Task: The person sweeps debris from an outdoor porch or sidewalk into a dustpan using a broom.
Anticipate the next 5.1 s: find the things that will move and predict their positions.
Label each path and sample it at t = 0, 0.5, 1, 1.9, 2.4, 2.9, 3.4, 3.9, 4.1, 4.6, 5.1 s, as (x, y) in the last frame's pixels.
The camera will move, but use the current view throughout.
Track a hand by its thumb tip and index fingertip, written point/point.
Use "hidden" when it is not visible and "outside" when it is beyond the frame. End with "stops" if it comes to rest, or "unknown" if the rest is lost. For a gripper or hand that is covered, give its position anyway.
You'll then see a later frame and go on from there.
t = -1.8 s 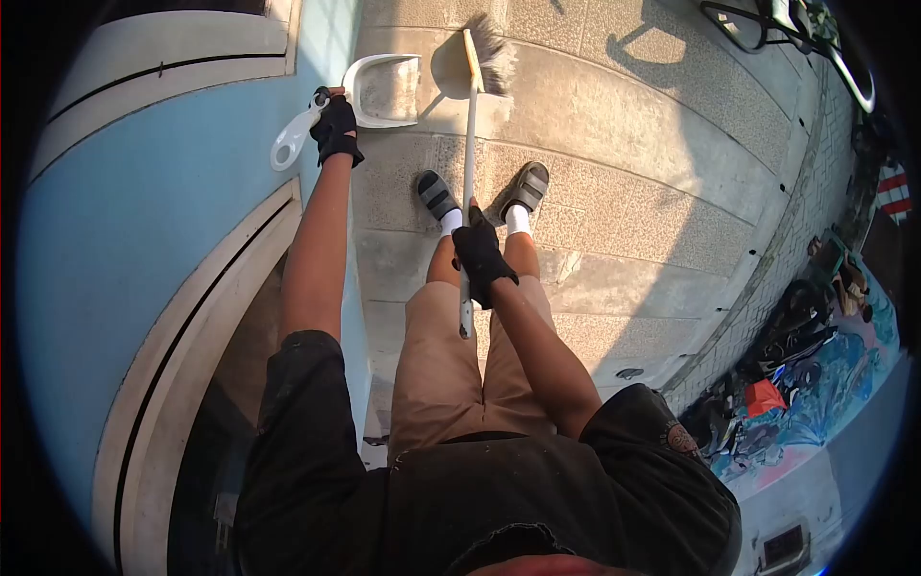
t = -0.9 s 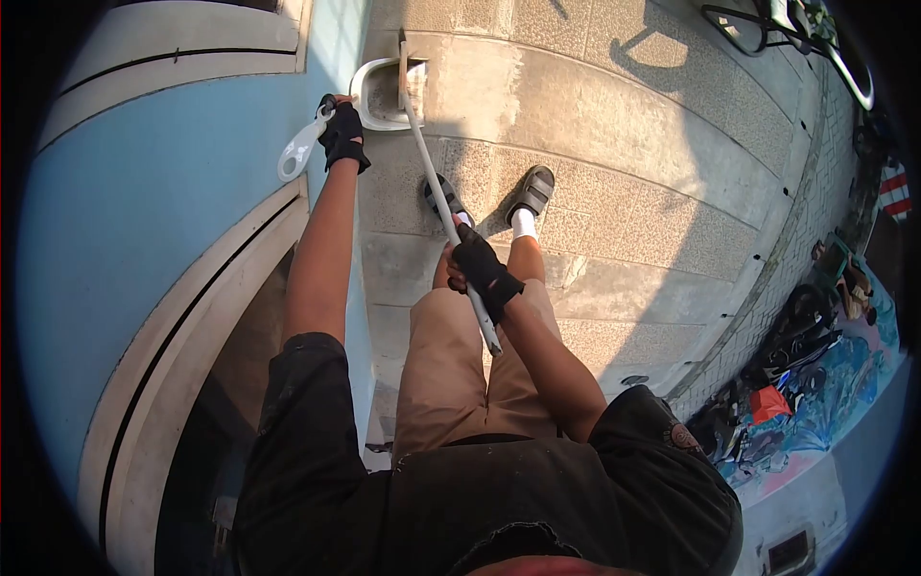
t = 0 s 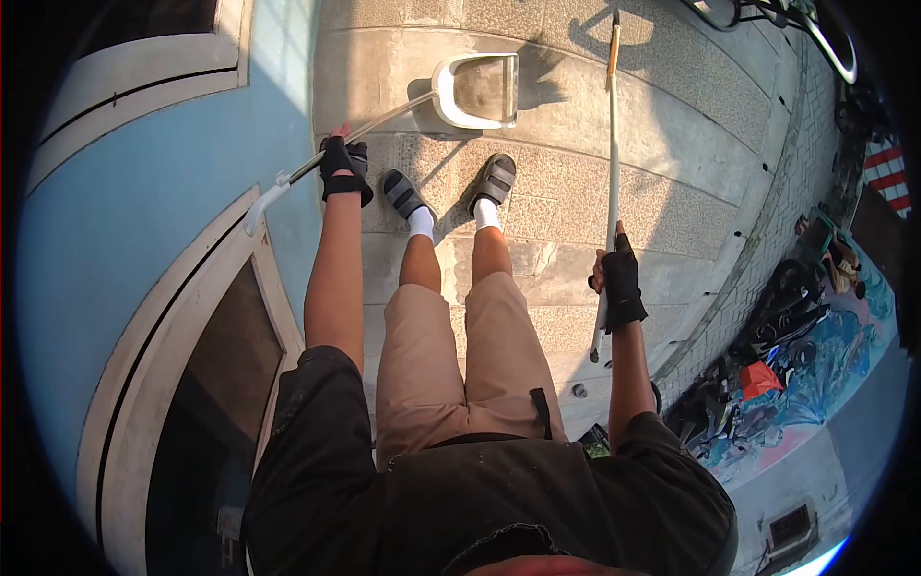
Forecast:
broom with white handle: (614, 137) (594, 163) (508, 166) (501, 148) (500, 155) (564, 121) (301, 181) (300, 151) (330, 124) (555, 152) (547, 103)
white long-handled dustpan: (476, 91) (467, 118) (401, 56) (359, 70) (361, 177) (336, 234) (294, 288) (312, 342) (373, 366) (602, 310) (604, 199)
left hand: (332, 129)/(337, 128) (307, 159)/(314, 161) (233, 210)/(243, 205) (218, 257)/(223, 242) (249, 341)/(255, 332) (270, 392)/(267, 380) (308, 413)/(312, 404) (444, 440)/(435, 428) (561, 426)/(548, 411) (746, 308)/(730, 307) (733, 211)/(722, 211)
right hand: (600, 254)/(617, 223) (594, 276)/(607, 250) (490, 260)/(501, 232) (498, 245)/(510, 214) (552, 278)/(551, 263) (636, 230)/(644, 229) (495, 153)/(516, 152) (326, 6)/(342, 7) outside (523, 20)/(531, 3) (531, 19)/(519, 26)

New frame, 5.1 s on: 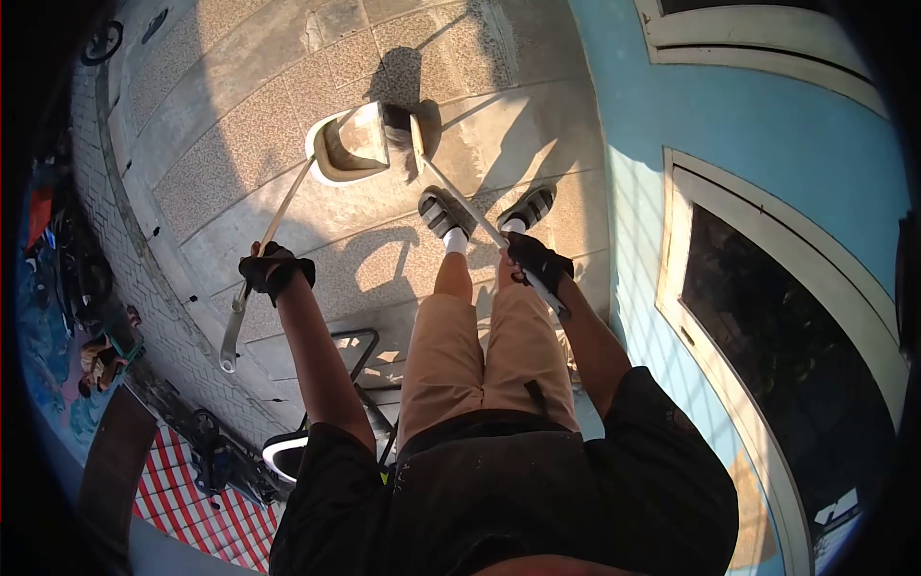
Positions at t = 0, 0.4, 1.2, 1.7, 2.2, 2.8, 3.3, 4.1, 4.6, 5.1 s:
broom with white handle: (449, 187) (565, 185) (601, 185) (584, 155) (592, 158) (606, 178) (596, 212) (594, 192) (565, 188) (568, 187)
white long-handled dustpan: (348, 144) (420, 134) (471, 97) (501, 80) (529, 84) (547, 96) (546, 80) (585, 88) (600, 91) (602, 93)
left hand: (248, 258)/(254, 244) (300, 233)/(308, 215) (322, 161)/(338, 145) (354, 82)/(371, 83) (406, 27)/(419, 34) (453, 5)/(457, 14) outside (594, 33)/(585, 23) (604, 43)/(604, 39) (610, 56)/(611, 50)
right hand: (504, 248)/(500, 235) (595, 255)/(592, 244) (624, 267)/(620, 255) (598, 247)/(590, 229) (583, 231)/(575, 220) (576, 256)/(575, 240) (534, 282)/(539, 268) (555, 174)/(554, 173) (514, 206)/(531, 208) (516, 210)/(532, 212)

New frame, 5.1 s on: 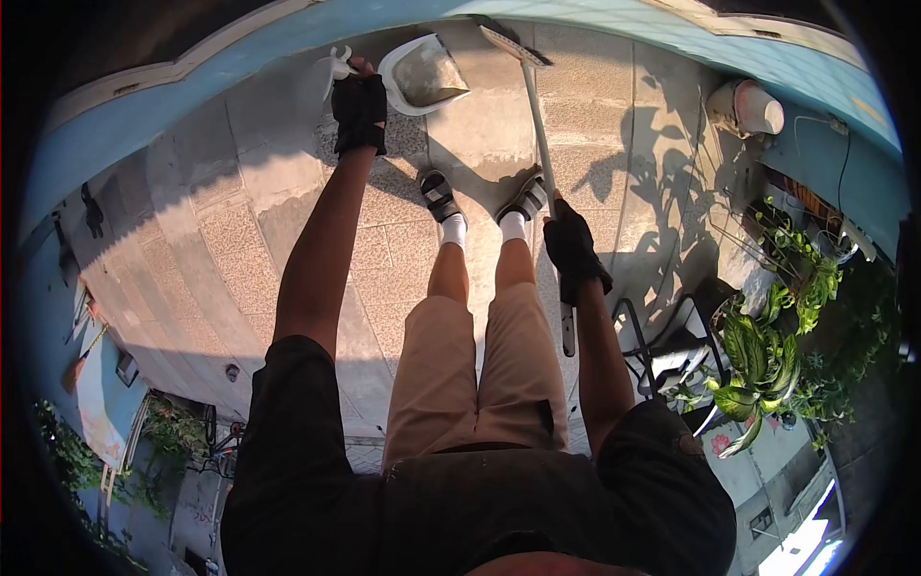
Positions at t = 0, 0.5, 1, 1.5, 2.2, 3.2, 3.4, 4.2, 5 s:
broom with white handle: (541, 140) (550, 134) (561, 139) (506, 143) (487, 148) (490, 174) (512, 152) (534, 142) (537, 181)
white long-handled dustpan: (423, 75) (428, 71) (425, 71) (431, 66) (443, 61) (418, 99) (418, 105) (427, 138) (431, 192)
left hand: (370, 67)/(362, 64) (385, 67)/(381, 61) (379, 76)/(379, 72) (454, 57)/(450, 43) (463, 60)/(462, 52) (414, 124)/(414, 117) (408, 131)/(411, 125) (416, 171)/(413, 170) (424, 242)/(427, 239)
right hand: (549, 219)/(558, 193) (562, 216)/(567, 195) (573, 221)/(582, 194) (511, 217)/(510, 204) (511, 222)/(506, 201) (554, 250)/(542, 222) (570, 248)/(561, 211) (592, 263)/(590, 223) (609, 254)/(591, 233)

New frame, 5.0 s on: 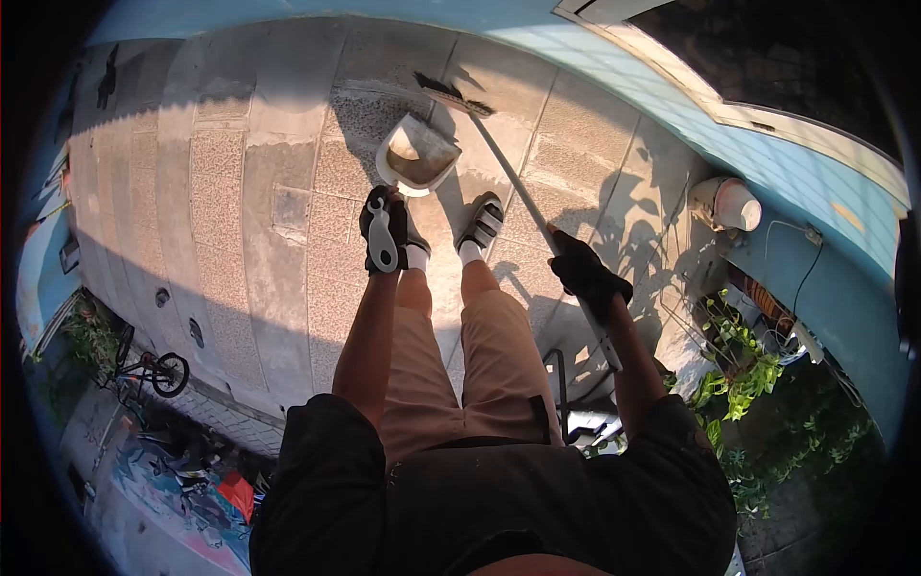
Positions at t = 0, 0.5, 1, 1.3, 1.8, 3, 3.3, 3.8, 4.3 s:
broom with white handle: (511, 176) (461, 234) (534, 230) (537, 242) (365, 306) (148, 264) (131, 256) (123, 257) (116, 228)
white long-handled dustpan: (417, 154) (405, 196) (384, 222) (291, 335) (185, 406) (91, 359) (72, 334) (43, 275) hidden
left hand: (394, 195)/(397, 195) (408, 233)/(407, 229) (318, 296)/(324, 294) (251, 412)/(251, 400) (221, 453)/(219, 442) (137, 412)/(138, 410) (105, 373)/(105, 373) (58, 295)/(57, 294) (42, 233)/(42, 229)
right hand: (557, 258)/(545, 239) (526, 297)/(512, 279) (570, 324)/(570, 287) (563, 305)/(560, 295) (393, 327)/(396, 330) (147, 256)/(149, 261) (135, 257)/(134, 262) (125, 258)/(126, 265) (117, 232)/(117, 241)

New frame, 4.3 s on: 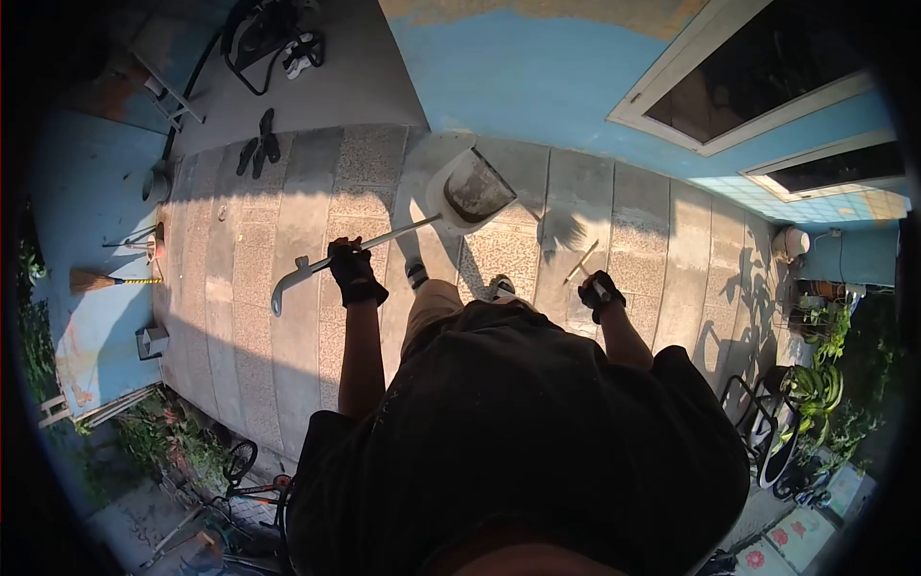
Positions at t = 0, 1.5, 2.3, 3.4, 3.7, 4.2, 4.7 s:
broom with white handle: (587, 274) (543, 268) (532, 249) (537, 254) (571, 270) (559, 223) (587, 253)
white long-handled dustpan: (472, 190) (531, 163) (542, 168) (566, 166) (566, 166) (536, 181) (523, 169)
left hand: (346, 242)/(345, 236) (486, 124)/(487, 124) (506, 144)/(501, 145) (516, 128)/(543, 123) (528, 183)/(534, 175) (510, 152)/(505, 143) (503, 122)/(502, 127)
right hand: (589, 277)/(588, 286) (529, 284)/(526, 286) (509, 262)/(513, 264) (512, 271)/(518, 271) (537, 281)/(544, 291) (530, 225)/(534, 229) (555, 257)/(557, 261)

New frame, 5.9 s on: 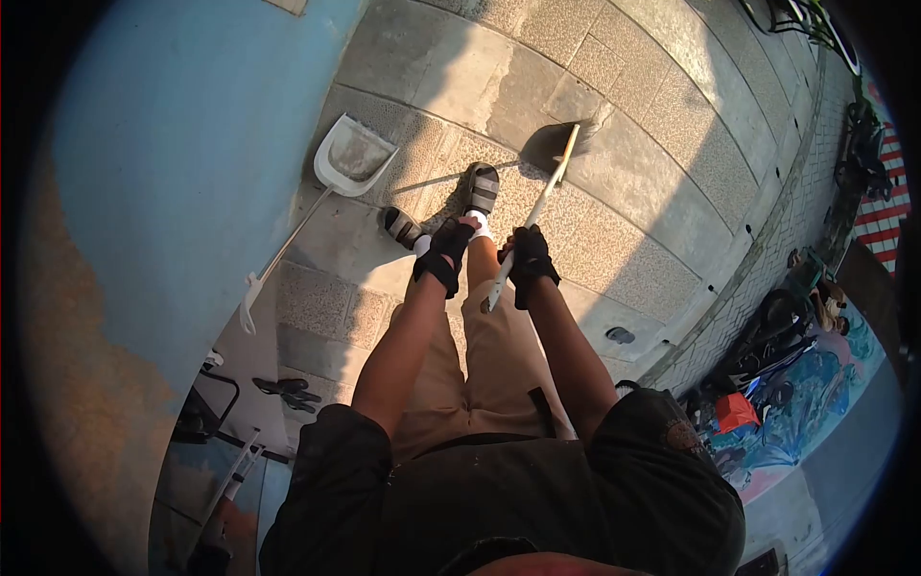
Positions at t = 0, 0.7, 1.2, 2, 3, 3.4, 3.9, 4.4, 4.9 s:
broom with white handle: (543, 200) (475, 173) (494, 197) (626, 280) (574, 255) (595, 269) (454, 208) (424, 172) (455, 177)
left hand: (465, 219)/(467, 220) (495, 217)/(497, 226) (511, 262)/(508, 266) (609, 305)/(605, 301) (564, 316)/(557, 285) (567, 319)/(559, 308) (433, 276)/(426, 259) (453, 232)/(455, 226) (513, 233)/(513, 239)
right hand: (513, 229)/(517, 231) (571, 257)/(534, 244) (500, 364)/(508, 331) (600, 336)/(600, 340) (555, 362)/(550, 347) (546, 363)/(547, 349) (414, 324)/(412, 313) (449, 328)/(455, 300) (538, 304)/(533, 284)

